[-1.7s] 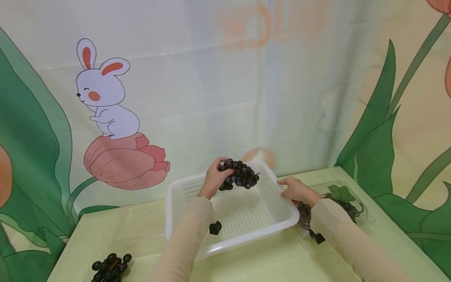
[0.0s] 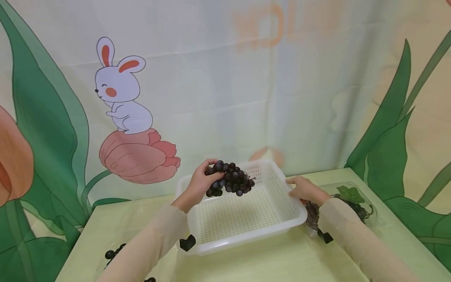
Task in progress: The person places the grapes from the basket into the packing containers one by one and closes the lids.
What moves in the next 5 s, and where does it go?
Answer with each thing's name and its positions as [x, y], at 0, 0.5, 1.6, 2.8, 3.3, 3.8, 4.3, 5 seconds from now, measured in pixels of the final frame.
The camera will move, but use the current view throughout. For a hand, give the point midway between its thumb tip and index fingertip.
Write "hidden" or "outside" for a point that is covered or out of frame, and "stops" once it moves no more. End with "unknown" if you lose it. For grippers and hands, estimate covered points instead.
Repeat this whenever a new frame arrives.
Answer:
bunch of dark purple grapes: [230, 179] [220, 188] [192, 198] [151, 223] [143, 240] [146, 252] [148, 258] [151, 261]
left hand: [218, 165] [209, 173] [179, 181] [142, 202] [137, 214] [142, 224] [149, 230] [157, 228]

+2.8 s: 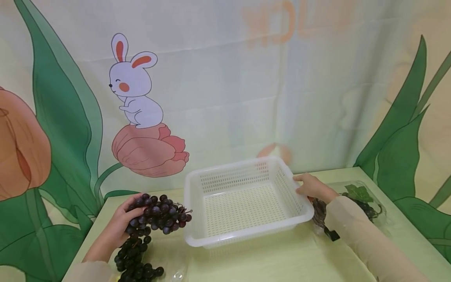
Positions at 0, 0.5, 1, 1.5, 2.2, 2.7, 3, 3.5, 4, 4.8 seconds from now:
bunch of dark purple grapes: [160, 215] [152, 231] [155, 242] [157, 249] [160, 252] [160, 251] stops
left hand: [152, 194] [147, 206] [152, 216] [158, 222] [166, 221] [166, 218] [164, 219] [162, 220] [160, 216] [132, 212]

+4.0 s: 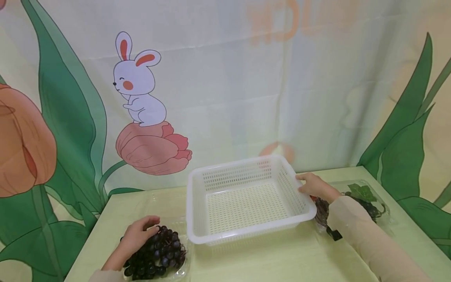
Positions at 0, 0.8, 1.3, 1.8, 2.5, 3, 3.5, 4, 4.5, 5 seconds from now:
left hand: [163, 214] [136, 210] [136, 214] [133, 217] [126, 211] [133, 204] [137, 204] [138, 204] [137, 205] [134, 207]
right hand: [284, 178] [284, 178] [284, 178] [288, 177] [287, 175] [248, 182] [215, 212] [201, 236] [188, 259] [180, 270]

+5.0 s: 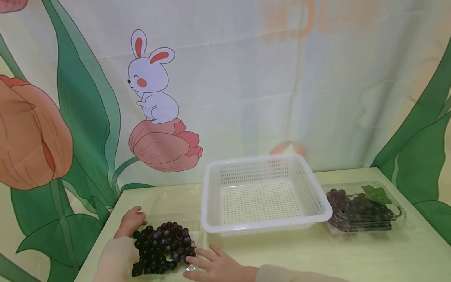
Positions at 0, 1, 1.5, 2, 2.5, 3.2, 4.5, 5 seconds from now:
left hand: [146, 203] [140, 213] [136, 214] [135, 216] [134, 217] [133, 217] [128, 244] [129, 258]
right hand: [192, 266] [197, 259] [197, 259] [196, 259] [197, 260] [197, 259] [203, 244] [198, 234]

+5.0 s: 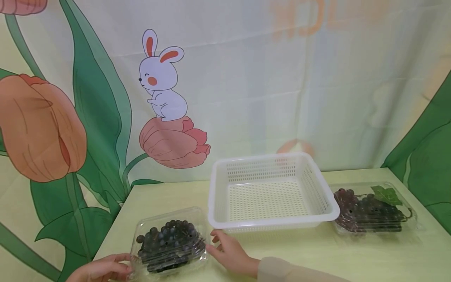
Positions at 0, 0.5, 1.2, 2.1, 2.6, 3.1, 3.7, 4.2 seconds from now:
clear plastic clamshell container: [171, 244] [170, 244] [170, 244] [170, 243] [171, 240] [170, 236] stops
left hand: [139, 251] [137, 258] [138, 259] [137, 257] [138, 254] [140, 246] [138, 230] [152, 198]
right hand: [205, 230] [203, 232] [203, 232] [203, 231] [203, 229] [202, 226] [203, 230] [210, 218]

